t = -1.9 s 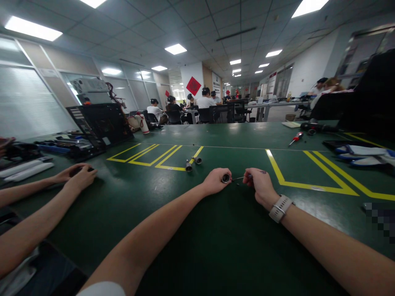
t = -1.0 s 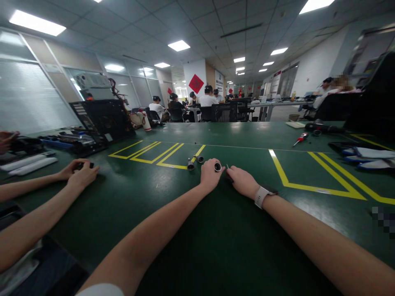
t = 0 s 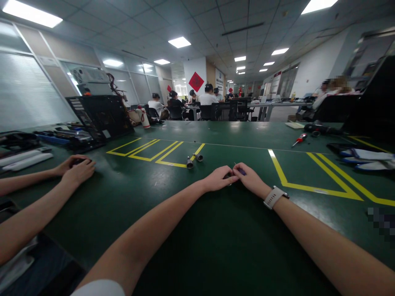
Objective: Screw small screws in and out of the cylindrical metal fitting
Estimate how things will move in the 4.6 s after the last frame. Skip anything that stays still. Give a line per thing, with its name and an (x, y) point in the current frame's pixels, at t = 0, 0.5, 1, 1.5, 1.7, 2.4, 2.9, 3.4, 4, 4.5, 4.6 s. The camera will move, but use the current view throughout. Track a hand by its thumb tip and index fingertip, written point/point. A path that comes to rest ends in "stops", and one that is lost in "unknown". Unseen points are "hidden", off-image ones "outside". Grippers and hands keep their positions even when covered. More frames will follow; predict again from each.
cylindrical metal fitting: (229, 177) (221, 176) (244, 169) (266, 167) (266, 166) (271, 169) (283, 170) (274, 168) (276, 170) (286, 174) (286, 174)
cylindrical metal fitting: (189, 164) (189, 164) (189, 164) (189, 162) (191, 162) hidden hidden (233, 172) (221, 181) (217, 180) (216, 181)
small purple-handled screwdriver: (241, 170) (228, 167) (251, 160) (276, 160) (275, 159) (281, 161) hidden hidden (286, 162) (247, 177) (242, 181)
left hand: (238, 180)/(233, 179) (218, 159)/(217, 161) (205, 153)/(206, 154) (191, 156)/(190, 157) (196, 162)/(193, 163) (244, 184)/(241, 181) (281, 181)/(279, 176) (237, 164)/(238, 168) (230, 190)/(229, 178) (228, 189)/(221, 181) (227, 189)/(221, 183)
right hand: (234, 170)/(234, 173) (218, 183)/(223, 179) (241, 172)/(245, 171) (263, 168)/(269, 170) (262, 168)/(267, 170) (269, 172)/(273, 172) (281, 172)/(281, 173) (270, 170)/(273, 167) (279, 167)/(276, 162) (252, 161)/(244, 177) (244, 170)/(237, 184)

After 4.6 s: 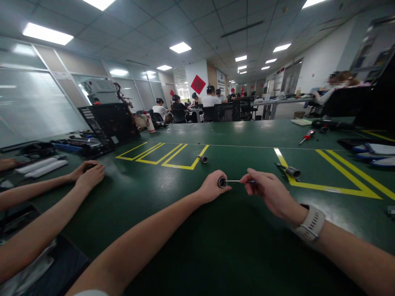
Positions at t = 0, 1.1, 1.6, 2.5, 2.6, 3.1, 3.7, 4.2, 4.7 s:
small purple-handled screwdriver: (247, 181) (243, 188) stops
right hand: (248, 169)/(242, 184) (241, 182)/(237, 186) (247, 178)/(240, 182) (246, 178)/(241, 185) (248, 177)/(243, 185) (240, 188)/(235, 193) (245, 180)/(240, 187) stops

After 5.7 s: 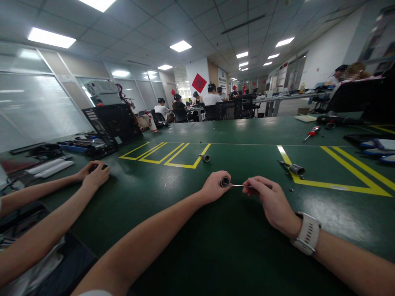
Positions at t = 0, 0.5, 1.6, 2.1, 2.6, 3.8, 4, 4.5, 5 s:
cylindrical metal fitting: (225, 182) (225, 182) (224, 182) (224, 181) (224, 181) (218, 175) (219, 176) (230, 187) (238, 190)
small purple-handled screwdriver: (248, 186) (249, 185) (248, 185) (247, 191) (250, 188) (243, 188) (245, 185) (246, 179) (241, 177)
left hand: (233, 187)/(229, 184) (233, 187)/(229, 185) (233, 188)/(229, 185) (233, 187)/(229, 185) (234, 185)/(228, 184) (231, 179)/(224, 177) (232, 179)/(224, 178) (242, 193)/(234, 188) (242, 201)/(244, 181)
right hand: (249, 179)/(243, 185) (249, 180)/(243, 185) (248, 179)/(242, 184) (242, 187)/(239, 196) (247, 183)/(242, 191) (239, 190)/(231, 187) (242, 188)/(233, 185) (238, 191)/(235, 182) (239, 193)/(235, 186)

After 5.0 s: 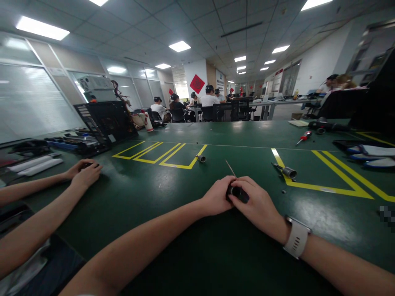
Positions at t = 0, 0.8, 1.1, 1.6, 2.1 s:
cylindrical metal fitting: (233, 192) (325, 160) (327, 164) (315, 169) hidden
cylindrical metal fitting: (202, 159) (200, 158) (204, 159) (223, 199) (215, 193)
small purple-handled screwdriver: (236, 178) (335, 152) (327, 151) (310, 150) (292, 148)
left hand: (237, 202)/(239, 182) (204, 159)/(201, 151) (206, 162)/(207, 158) (231, 208)/(232, 196) (228, 205)/(223, 190)
right hand: (234, 194)/(230, 187) (310, 159)/(316, 162) (309, 165)/(320, 168) (307, 171)/(317, 173) (280, 153)/(279, 144)

